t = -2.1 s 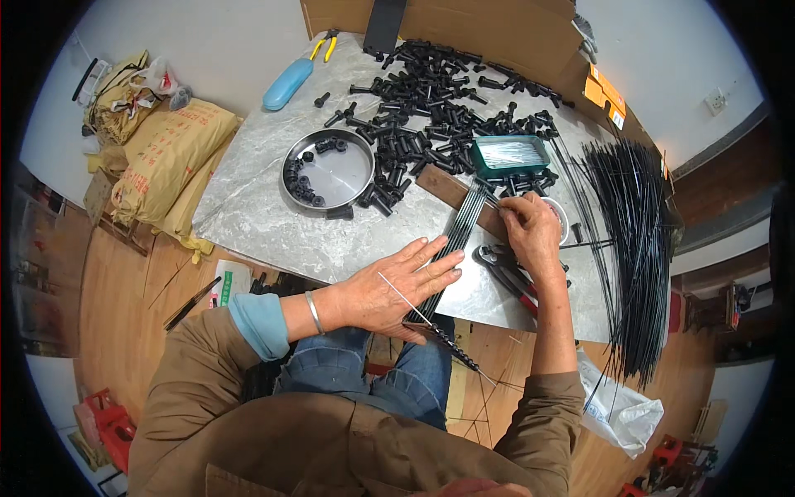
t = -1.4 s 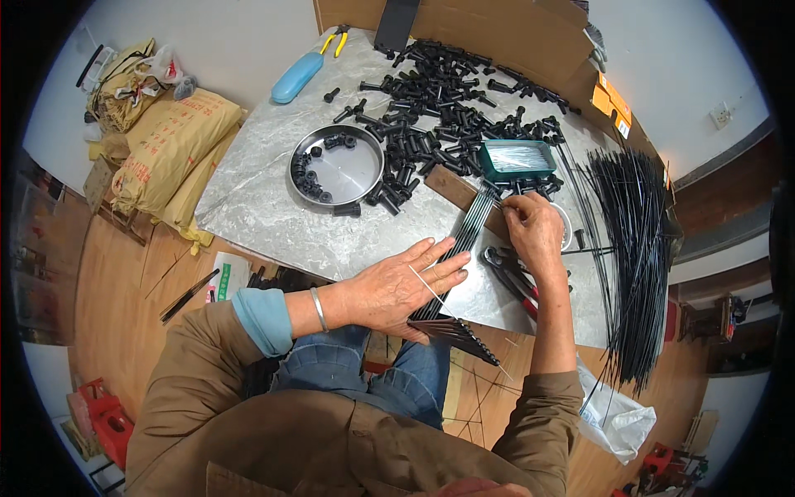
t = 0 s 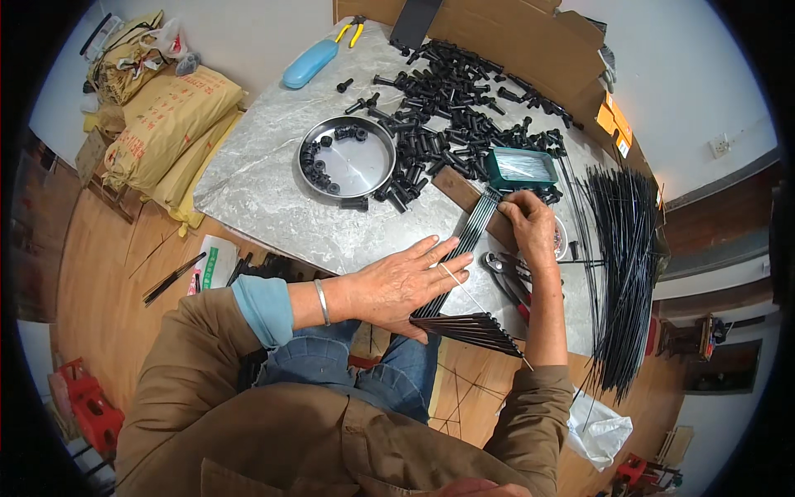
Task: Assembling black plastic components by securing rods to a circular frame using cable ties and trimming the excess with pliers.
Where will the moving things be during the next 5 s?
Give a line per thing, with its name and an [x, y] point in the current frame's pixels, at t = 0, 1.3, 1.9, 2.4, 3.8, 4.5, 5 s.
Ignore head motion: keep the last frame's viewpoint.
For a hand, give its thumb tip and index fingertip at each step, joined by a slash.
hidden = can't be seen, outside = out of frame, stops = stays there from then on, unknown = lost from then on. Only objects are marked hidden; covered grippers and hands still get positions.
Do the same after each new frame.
right hand: [506, 205]/[507, 202] [530, 177]/[534, 177] [528, 153]/[532, 151] [524, 223]/[521, 219] [521, 218]/[520, 216] [513, 204]/[515, 195] [505, 228]/[500, 203]

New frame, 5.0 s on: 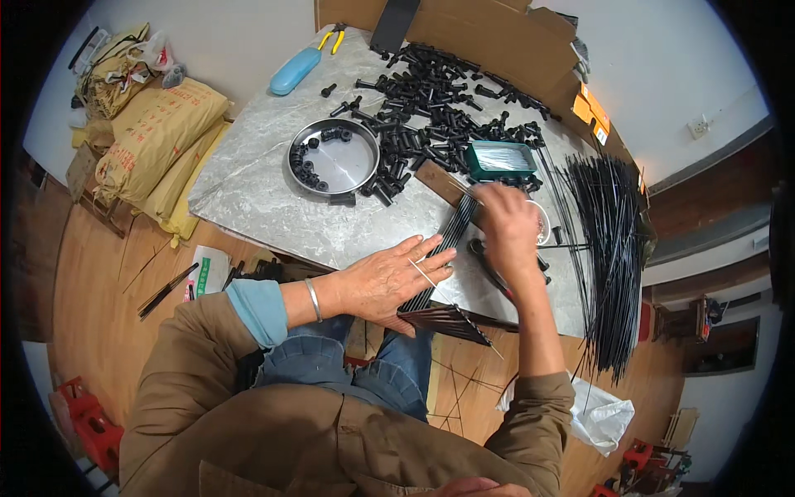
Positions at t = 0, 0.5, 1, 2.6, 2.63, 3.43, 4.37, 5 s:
bundle of black umbrella ribs: [435, 267] [373, 193] [368, 364] [387, 351] [387, 351] [377, 398] [394, 393] [381, 397]
thin silver wire: hidden hidden hidden [392, 310] [393, 310] [411, 344] [420, 349] hidden
thin silver wire: hidden hidden hidden [383, 302] [383, 301] [393, 322] [422, 335] hidden
left hand: [408, 333]/[447, 269] [418, 175]/[454, 134] [347, 373]/[352, 333] [400, 359]/[411, 357] [405, 352]/[417, 352] [420, 347]/[425, 343] [419, 349]/[434, 335] [418, 357]/[426, 341]
right hand: [486, 216]/[480, 192] [407, 288]/[380, 273] [370, 375]/[374, 378] [344, 404]/[341, 389] [344, 403]/[343, 390] [511, 387]/[497, 367] [453, 345]/[455, 348] [392, 372]/[384, 353]

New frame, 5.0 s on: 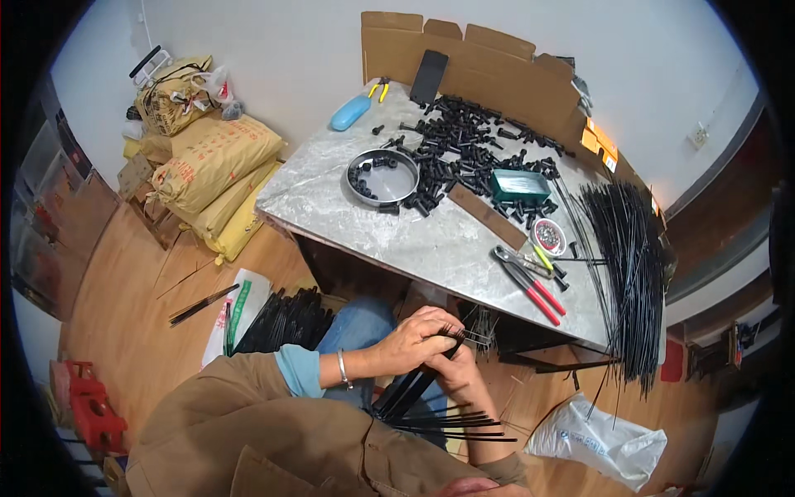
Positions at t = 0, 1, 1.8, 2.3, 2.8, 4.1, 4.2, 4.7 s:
bundle of black umbrella ribs: [410, 385] [459, 352] [440, 364] [416, 376] stops
black plastic umbrella runner: hidden hidden [514, 174] [417, 294] [415, 290] [424, 288] stops
left hand: [449, 342]/[456, 331] [505, 135]/[507, 128] [520, 194]/[511, 197] [431, 298]/[435, 298] [432, 295]/[435, 295] [446, 299]/[447, 293] stops
right hand: [423, 361]/[417, 346] [439, 343]/[430, 338] [444, 338]/[437, 333] [433, 339]/[424, 334] [430, 343]/[421, 338] [435, 342]/[427, 340] stops

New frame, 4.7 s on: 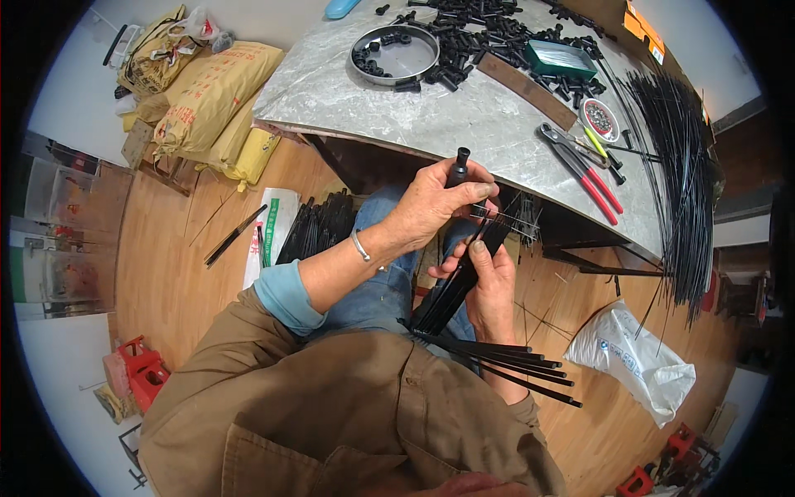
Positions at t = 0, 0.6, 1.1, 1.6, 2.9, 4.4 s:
black plastic umbrella runner: [457, 173] [457, 169] [459, 170] [460, 167] [444, 195] [449, 204]
left hand: [487, 185]/[488, 182] [486, 183]/[486, 180] [490, 185]/[488, 183] [487, 190]/[487, 188] [465, 219]/[469, 205] [463, 220]/[466, 210]
right hand: [477, 241]/[467, 233] [478, 240]/[468, 235] [477, 238]/[467, 238] [472, 236]/[463, 236] [458, 244]/[448, 242] [456, 252]/[445, 252]

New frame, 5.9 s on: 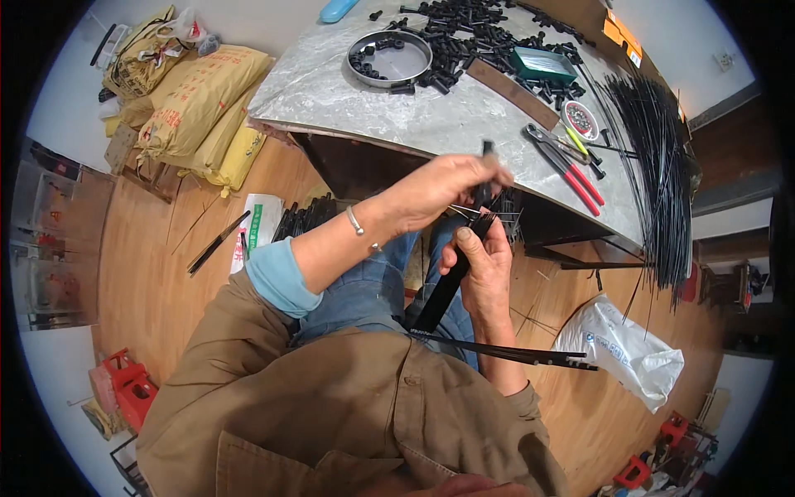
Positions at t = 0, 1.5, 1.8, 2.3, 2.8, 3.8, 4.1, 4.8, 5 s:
left hand: [488, 152]/[503, 176] [500, 190]/[489, 178] [500, 191]/[492, 183] [499, 186]/[482, 190] [497, 182]/[481, 187] [494, 173]/[481, 188] stops

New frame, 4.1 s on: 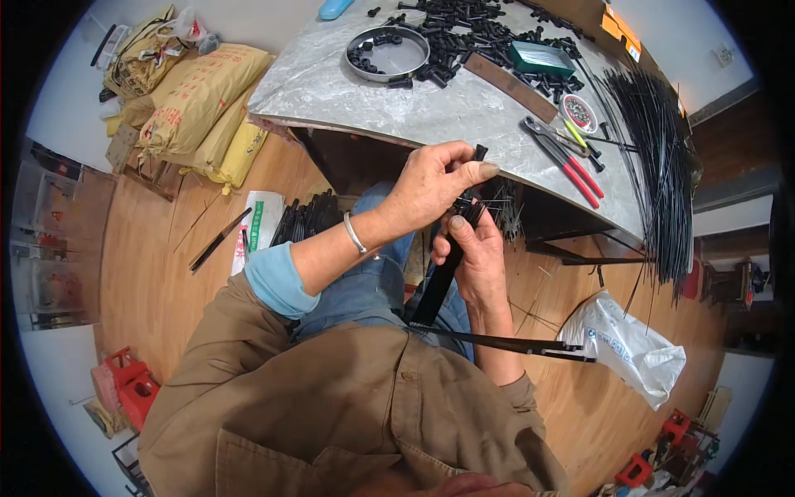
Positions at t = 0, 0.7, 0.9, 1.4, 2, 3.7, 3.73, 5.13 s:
bundle of black umbrella ribs: [441, 278] [441, 278] [442, 277] [445, 275] [449, 271] [451, 278] [451, 278] [445, 247]
black plastic umbrella runner: [473, 173] [471, 171] [470, 172] [477, 175] [476, 179] [491, 191] [492, 191] [486, 156]
left hand: [489, 169]/[471, 180] [486, 167]/[472, 176] [487, 168]/[473, 179] [474, 167]/[469, 173] [471, 219]/[475, 197] [472, 223]/[482, 207] [471, 222]/[481, 208] [473, 189]/[470, 169]
right hand: [457, 215]/[455, 208] [456, 215]/[453, 205] [459, 215]/[455, 204] [459, 214]/[455, 210] [452, 231]/[456, 222] [473, 236]/[458, 217] [473, 236]/[458, 216] [462, 200]/[471, 192]

